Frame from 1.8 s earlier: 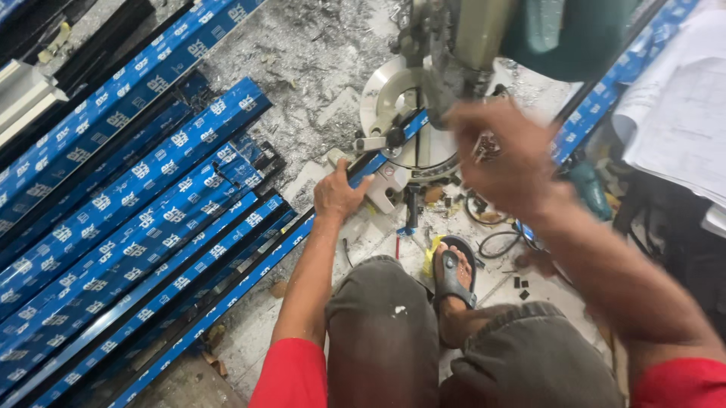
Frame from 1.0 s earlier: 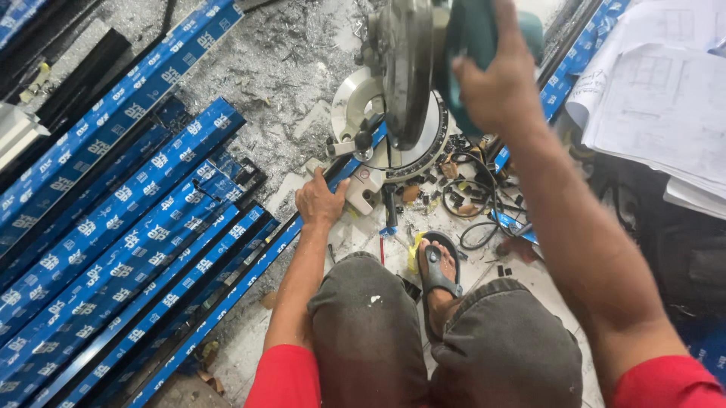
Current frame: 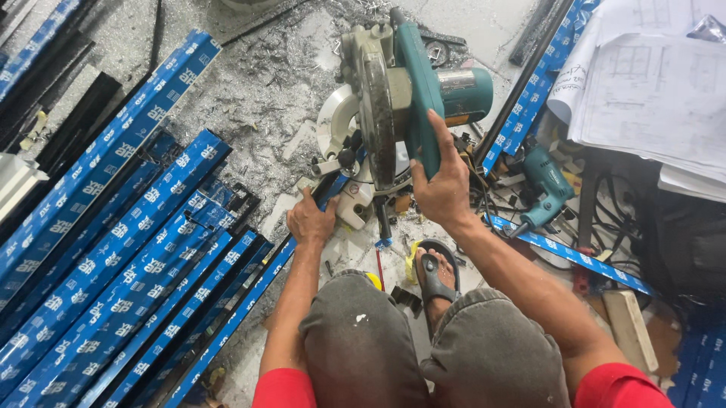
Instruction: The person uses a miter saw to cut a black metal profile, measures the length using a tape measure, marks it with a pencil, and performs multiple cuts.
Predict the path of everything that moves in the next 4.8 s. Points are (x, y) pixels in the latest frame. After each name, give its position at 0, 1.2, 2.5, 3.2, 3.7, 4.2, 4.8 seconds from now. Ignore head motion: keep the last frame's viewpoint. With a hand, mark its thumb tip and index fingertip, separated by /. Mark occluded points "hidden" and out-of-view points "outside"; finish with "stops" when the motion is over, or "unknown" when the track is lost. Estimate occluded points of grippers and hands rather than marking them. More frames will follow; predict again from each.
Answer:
teal and grey miter saw: (399, 93) (397, 97) (397, 101) (398, 108) (397, 110) (395, 116) (397, 74)
right hand: (418, 164)/(432, 111) (416, 166)/(431, 114) (412, 173)/(428, 133) (411, 181)/(427, 147) (410, 182)/(426, 149) (409, 187)/(423, 161) (408, 93)/(440, 14)

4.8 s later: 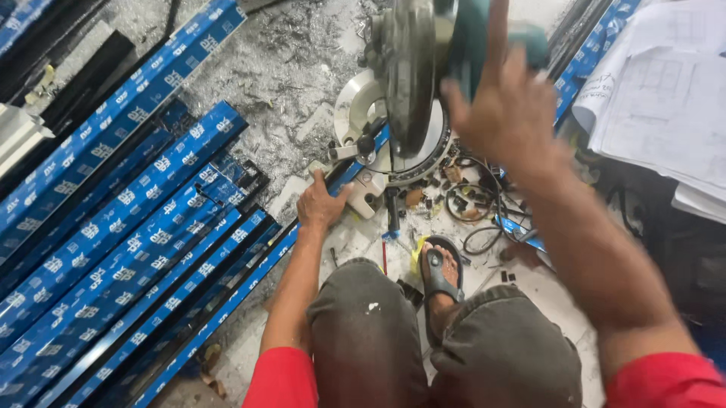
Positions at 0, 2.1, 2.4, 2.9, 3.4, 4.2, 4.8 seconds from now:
teal and grey miter saw: (437, 62) (433, 27) (446, 35) (438, 74) (425, 97) (427, 110) (435, 71)
long black metal profile with blue film: (263, 266) (271, 255) (268, 265) (256, 272) (240, 287) (236, 289) (263, 273)
right hand: (446, 84)/(496, 3) outside outside (459, 95)/(471, 7) (434, 150)/(457, 102) (428, 181)/(458, 153) (460, 42)/(497, 9)

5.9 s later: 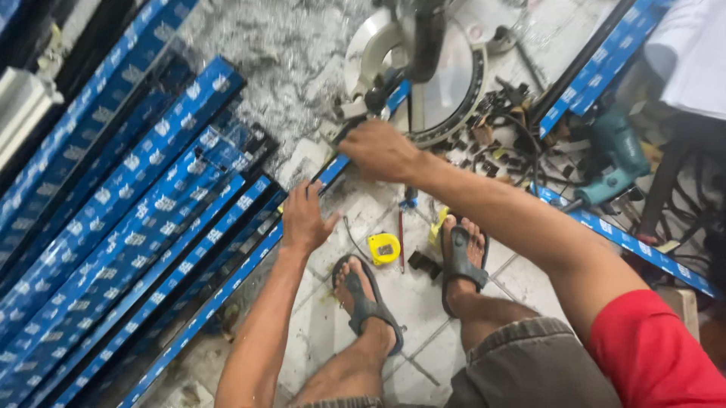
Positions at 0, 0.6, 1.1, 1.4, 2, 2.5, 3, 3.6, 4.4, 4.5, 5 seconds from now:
long black metal profile with blue film: (267, 243) (292, 228) (301, 226) (332, 198) (348, 172) (348, 168) (334, 175) (317, 203) (303, 208) (304, 206) (299, 202)
left hand: (340, 216)/(319, 184) (339, 203)/(330, 199) (350, 204)/(335, 194) (312, 239)/(298, 225) (268, 271)/(256, 260) (255, 284)/(237, 276) (245, 288)/(227, 282) (290, 263)/(280, 235) (289, 242)/(270, 245) (296, 238)/(275, 241) (315, 226)/(283, 215)
right hand: (354, 161)/(349, 158) (355, 193)/(349, 167) (358, 194)/(352, 168) (423, 115)/(435, 109) (423, 120)/(410, 88) (476, 65)/(457, 46) (461, 70)/(456, 39) (430, 104)/(457, 65) (451, 90)/(455, 92) (452, 92)/(456, 94) (444, 113)/(442, 123)

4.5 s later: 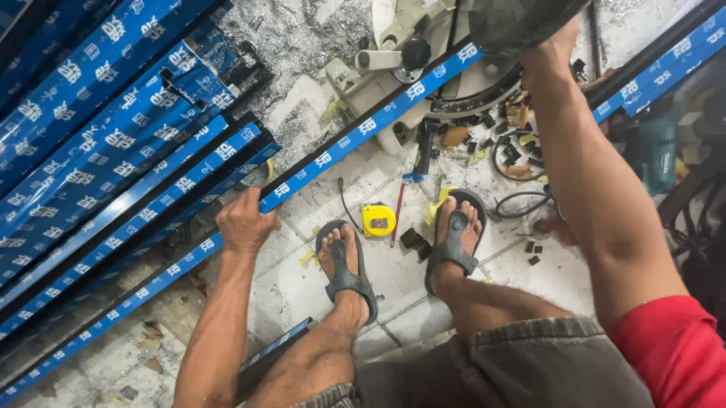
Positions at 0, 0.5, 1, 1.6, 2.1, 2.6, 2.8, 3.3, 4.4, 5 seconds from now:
long black metal profile with blue film: (304, 175) (303, 175) (293, 186) stops
yellow tape measure: (379, 220) (379, 220) (386, 221) (358, 235) (267, 270) (277, 262) (283, 261) (288, 261) (324, 250) (318, 251)
red pencil: (397, 213) (397, 213) (402, 187) (399, 203) hidden hidden hidden (669, 13) outside outside
left hand: (286, 199)/(261, 199) (311, 193)/(274, 175) (380, 236)/(384, 202) (371, 238)/(376, 227) (292, 240)/(287, 241) (316, 224)/(316, 229) (309, 229)/(312, 241) (299, 234)/(300, 247) (335, 211)/(328, 223) (329, 212)/(322, 225)
right hand: (503, 57)/(506, 61) (488, 84)/(483, 98) (397, 209)/(397, 199) (385, 223)/(372, 215) (668, 56)/(674, 45) (561, 76)/(554, 87) (617, 59)/(604, 59) (627, 19)/(614, 25) outside (592, 13)/(588, 2)

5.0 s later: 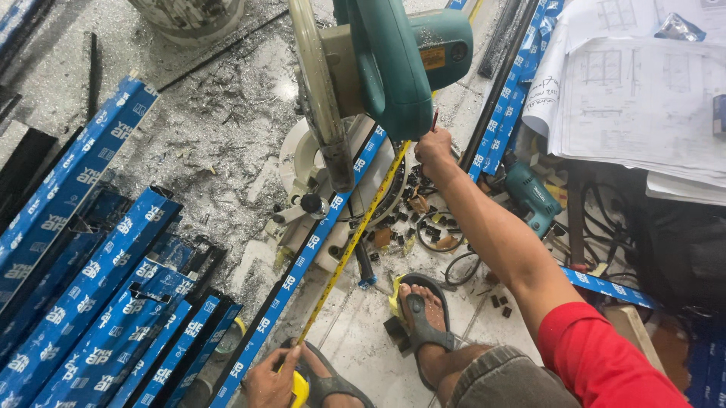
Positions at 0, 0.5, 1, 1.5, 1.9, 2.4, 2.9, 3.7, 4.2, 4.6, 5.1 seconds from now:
yellow tape measure: (297, 389) (291, 389) (282, 370) (283, 368) (285, 368) (284, 373) stops
red pencil: (434, 120) (410, 155) (386, 190) (355, 234) (305, 271) (302, 280) (303, 280) (302, 279) (302, 278) (302, 280) (335, 260)
left hand: (299, 347)/(299, 362) (290, 347)/(287, 353) (268, 334)/(252, 321) stops
right hand: (421, 135)/(415, 131) (419, 128)/(417, 130) (386, 199)/(374, 189) (336, 258)/(336, 260) (289, 293)/(283, 296) (291, 296)/(288, 297) (289, 297)/(289, 298) (289, 298)/(289, 297) (290, 298)/(288, 297) (289, 298)/(286, 297) (307, 275)/(300, 271)

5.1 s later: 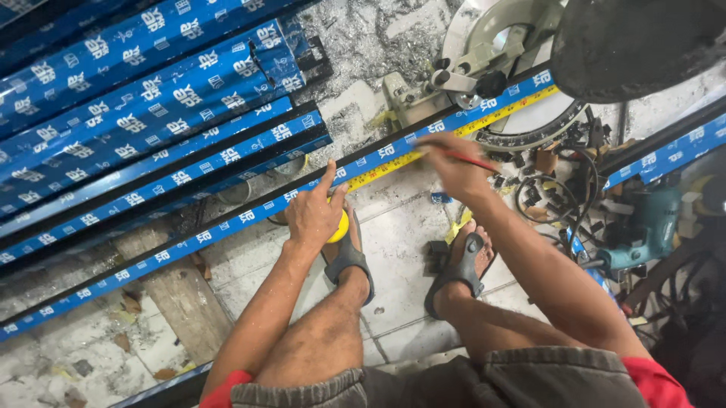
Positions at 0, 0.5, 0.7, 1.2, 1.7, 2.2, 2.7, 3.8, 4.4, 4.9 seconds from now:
long black metal profile with blue film: (312, 186) (312, 186) (312, 186) (312, 186) (312, 186) (317, 179) (319, 177) (329, 160) stops
yellow tape measure: (337, 226) (325, 254) (348, 256) (370, 252) (400, 237) (409, 240) stops
red pencil: (467, 159) (603, 160) (655, 160) (522, 209) (430, 237) (436, 265) (435, 229) stops
left hand: (345, 186)/(335, 161) (354, 222)/(358, 220) (379, 225)/(374, 232) (402, 219)/(394, 220) (410, 205)/(398, 202) (353, 157)/(332, 169) (336, 162)/(319, 171) (443, 130)/(403, 86) (442, 122)/(407, 93) (447, 116)/(410, 99)
right hand: (420, 153)/(414, 144) (577, 122)/(564, 117) (616, 110)/(619, 104) (487, 182)/(479, 188) (399, 243)/(401, 222) (426, 247)/(413, 218) (498, 148)/(499, 129) (565, 55)/(568, 50) (622, 20)/(616, 14) (634, 16)/(623, 8)

